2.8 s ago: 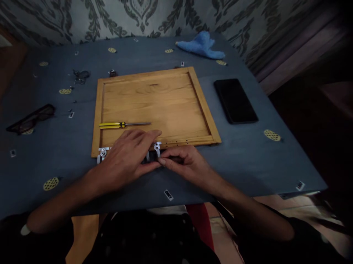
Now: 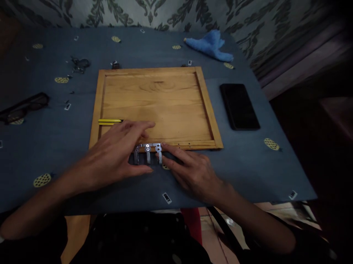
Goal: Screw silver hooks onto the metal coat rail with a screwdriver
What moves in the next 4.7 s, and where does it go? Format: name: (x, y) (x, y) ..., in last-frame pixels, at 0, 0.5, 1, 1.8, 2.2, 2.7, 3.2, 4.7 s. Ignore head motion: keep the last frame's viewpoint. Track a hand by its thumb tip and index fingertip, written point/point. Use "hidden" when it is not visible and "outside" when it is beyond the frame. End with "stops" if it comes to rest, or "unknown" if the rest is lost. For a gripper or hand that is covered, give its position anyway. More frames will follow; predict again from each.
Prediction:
left hand: (149, 164)/(154, 125) (149, 164)/(158, 133) (147, 162)/(158, 131) (146, 165)/(158, 127) (147, 161)/(154, 125) (154, 164)/(160, 128) (159, 160)/(164, 133) (161, 159)/(161, 133)
right hand: (171, 163)/(158, 157) (170, 163)/(158, 157) (171, 162)/(157, 157) (168, 167)/(159, 157) (160, 168)/(158, 158) (162, 164)/(158, 158) (162, 164)/(158, 158) (168, 162)/(159, 159)

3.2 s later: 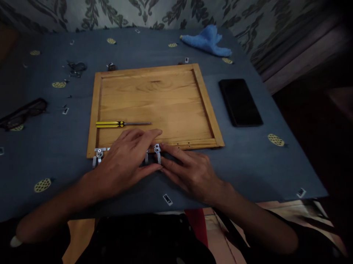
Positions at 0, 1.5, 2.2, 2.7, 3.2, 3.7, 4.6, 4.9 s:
yellow and black screwdriver: (120, 124) (120, 124) (120, 124) (120, 124) (120, 124) (121, 124) (118, 104) (118, 104)
left hand: (158, 161)/(161, 133) (159, 160)/(159, 134) (158, 163)/(158, 132) (154, 164)/(158, 130) (157, 164)/(159, 132) (112, 122)/(117, 117) (70, 99)/(63, 92) unknown
right hand: (161, 165)/(157, 158) (167, 162)/(159, 159) (167, 162)/(159, 160) (166, 164)/(158, 160) (164, 164)/(158, 159) (166, 162)/(158, 160) stops

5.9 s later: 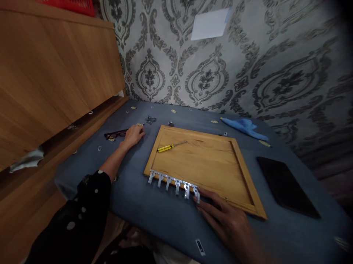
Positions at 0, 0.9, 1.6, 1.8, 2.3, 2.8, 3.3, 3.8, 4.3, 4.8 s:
left hand: (146, 134)/(144, 129) (147, 137)/(145, 131) (148, 136)/(146, 131) (149, 133)/(147, 129) (194, 173)/(197, 170) (200, 185)/(204, 182) (199, 185)/(205, 183) (200, 185)/(204, 183) (198, 177)/(199, 176) (194, 202)/(205, 182)

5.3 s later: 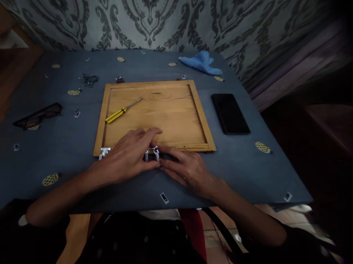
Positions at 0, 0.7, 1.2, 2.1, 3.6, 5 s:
yellow and black screwdriver: (124, 110) (124, 110) (124, 110) (124, 110) (118, 104) (158, 124)
left hand: (156, 161)/(162, 134) (157, 162)/(161, 137) (155, 150)/(156, 149) (155, 144)/(156, 147) (110, 103)/(109, 102) (166, 113)/(172, 101)

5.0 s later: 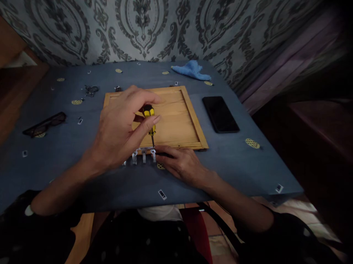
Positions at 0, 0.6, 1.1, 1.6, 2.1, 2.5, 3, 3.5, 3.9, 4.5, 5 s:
yellow and black screwdriver: (151, 125) (154, 127) (154, 126) (154, 127) (153, 127) (152, 128) (141, 134) (122, 147) (125, 147) (125, 148) (141, 111)
left hand: (156, 115)/(161, 105) (160, 118)/(167, 109) (158, 124)/(173, 105) (160, 130)/(166, 108) (160, 130)/(168, 104) (153, 130)/(169, 105) (147, 140)/(149, 131) (152, 163)/(148, 151) (153, 159)/(148, 150) (153, 161)/(148, 151) (159, 114)/(153, 119)

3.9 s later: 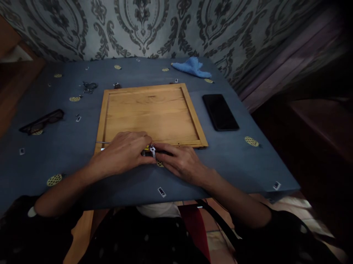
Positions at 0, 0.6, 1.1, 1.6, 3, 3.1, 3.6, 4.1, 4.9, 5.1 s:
yellow and black screwdriver: (124, 145) (125, 146) (141, 107) (156, 124) (154, 126) (154, 127) (158, 124) (154, 124) stops
left hand: (153, 157)/(147, 148) (152, 158)/(148, 149) (160, 110)/(154, 116) (169, 124)/(157, 128) (164, 129)/(156, 127) (161, 129)/(156, 127) (164, 126)/(155, 124) (157, 123)/(167, 109) (158, 124)/(164, 111) (159, 125)/(165, 112)

